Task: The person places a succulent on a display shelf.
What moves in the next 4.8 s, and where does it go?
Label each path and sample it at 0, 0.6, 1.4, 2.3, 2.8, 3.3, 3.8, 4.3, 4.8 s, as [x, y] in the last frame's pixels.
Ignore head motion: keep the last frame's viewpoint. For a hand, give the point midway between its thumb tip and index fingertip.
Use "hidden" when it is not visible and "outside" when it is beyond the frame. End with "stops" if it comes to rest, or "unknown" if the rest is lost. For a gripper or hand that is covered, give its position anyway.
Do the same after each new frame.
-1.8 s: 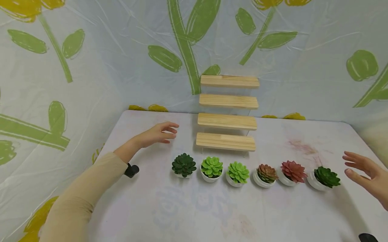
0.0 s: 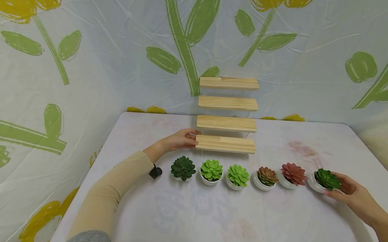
dark green pointed-leaf succulent in white pot: [324, 181] [324, 179] [319, 150] [296, 109] [272, 88] [249, 79] [229, 76] [217, 73] [217, 73]
right hand: [332, 183] [333, 180] [326, 153] [305, 109] [279, 88] [256, 76] [238, 72] [225, 71] [227, 70]

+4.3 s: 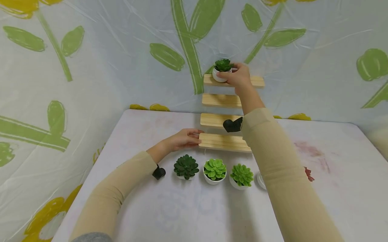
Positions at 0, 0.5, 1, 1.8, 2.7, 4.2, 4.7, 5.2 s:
red succulent in white pot: [307, 175] [307, 175] [307, 175] [307, 175] [307, 175] [297, 175] stops
right hand: [230, 68] [232, 67] [242, 61] [295, 80] [327, 150] [305, 177] stops

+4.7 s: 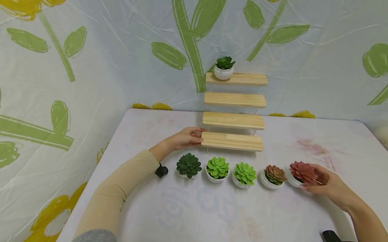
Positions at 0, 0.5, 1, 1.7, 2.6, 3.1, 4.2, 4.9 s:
red succulent in white pot: [301, 175] [300, 174] [301, 172] [300, 160] [298, 134] [291, 117] [272, 93] [254, 80]
right hand: [309, 177] [308, 176] [308, 174] [307, 161] [305, 137] [297, 119] [277, 94] [260, 79]

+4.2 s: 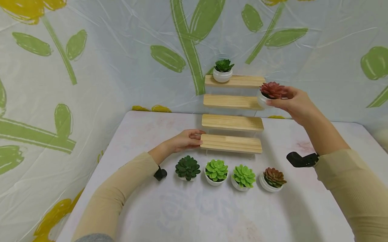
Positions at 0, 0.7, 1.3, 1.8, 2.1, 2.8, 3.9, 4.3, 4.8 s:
red succulent in white pot: [270, 95] [253, 82] [251, 75] [249, 72] stops
right hand: [275, 96] [259, 82] [257, 73] [258, 68] [256, 68] [263, 68] [298, 81] [301, 98] [296, 131]

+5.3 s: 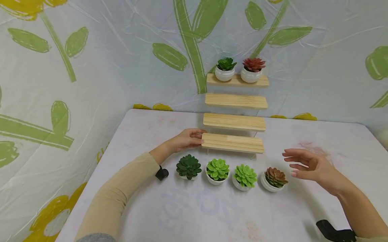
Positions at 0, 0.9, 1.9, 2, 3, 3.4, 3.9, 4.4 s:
brown-green succulent in white pot: [274, 179] [274, 179] [274, 176] [275, 175] [281, 144] [279, 133] [274, 121] [265, 107]
right hand: [294, 162] [285, 177] [280, 176] [281, 175] [287, 144] [285, 133] [281, 121] [271, 105]

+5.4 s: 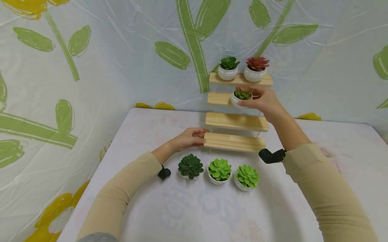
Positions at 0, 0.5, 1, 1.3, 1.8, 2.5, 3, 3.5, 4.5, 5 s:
brown-green succulent in white pot: [242, 97] [237, 95] [232, 93] stops
right hand: [246, 94] [240, 93] [237, 90] [236, 90] [239, 90] [250, 103] [260, 121] [262, 154] [253, 178] [252, 180]

